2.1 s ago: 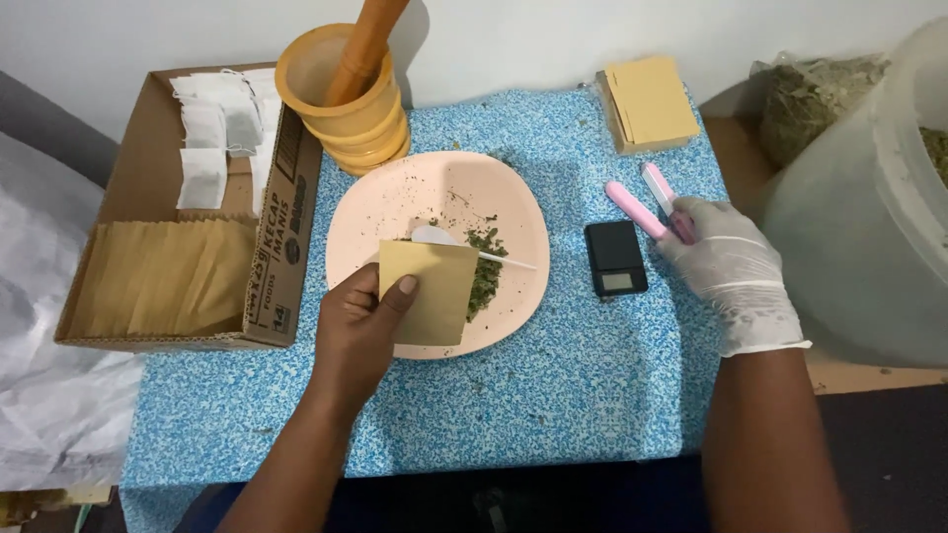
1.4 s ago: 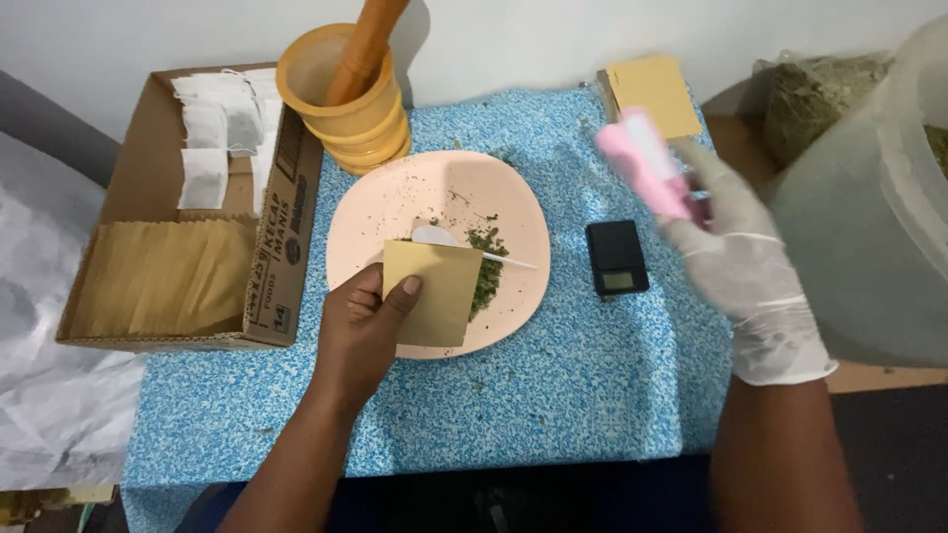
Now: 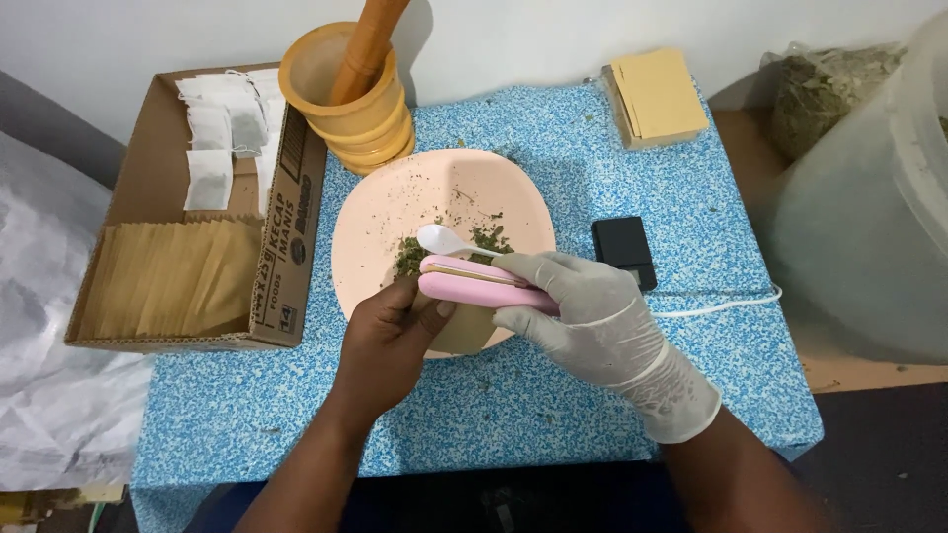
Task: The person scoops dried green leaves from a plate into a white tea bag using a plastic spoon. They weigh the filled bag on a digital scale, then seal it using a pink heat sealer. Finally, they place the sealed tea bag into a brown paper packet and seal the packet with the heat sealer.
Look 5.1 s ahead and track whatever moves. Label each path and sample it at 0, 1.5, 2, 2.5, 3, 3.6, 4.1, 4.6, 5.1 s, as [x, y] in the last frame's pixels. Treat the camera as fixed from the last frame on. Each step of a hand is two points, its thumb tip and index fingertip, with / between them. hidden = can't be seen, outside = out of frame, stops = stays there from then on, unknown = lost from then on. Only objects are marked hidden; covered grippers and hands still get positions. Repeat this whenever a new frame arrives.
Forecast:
brown paper packet: [461, 315] [459, 317] [458, 316] [457, 310] [461, 297] stops
pink heat sealer: [492, 286] [490, 284] [489, 285] [491, 280] [496, 268] stops
left hand: [440, 301]/[452, 282] [440, 301]/[451, 278] [440, 302]/[451, 276] [417, 301]/[418, 269] [387, 288]/[388, 271] [415, 308]/[422, 292] [419, 316]/[427, 302] [416, 319]/[423, 307] [415, 321]/[423, 310]
right hand: [491, 310]/[499, 256] [491, 304]/[498, 258] [490, 303]/[497, 256] [494, 295]/[503, 251] [502, 289]/[515, 247] stops

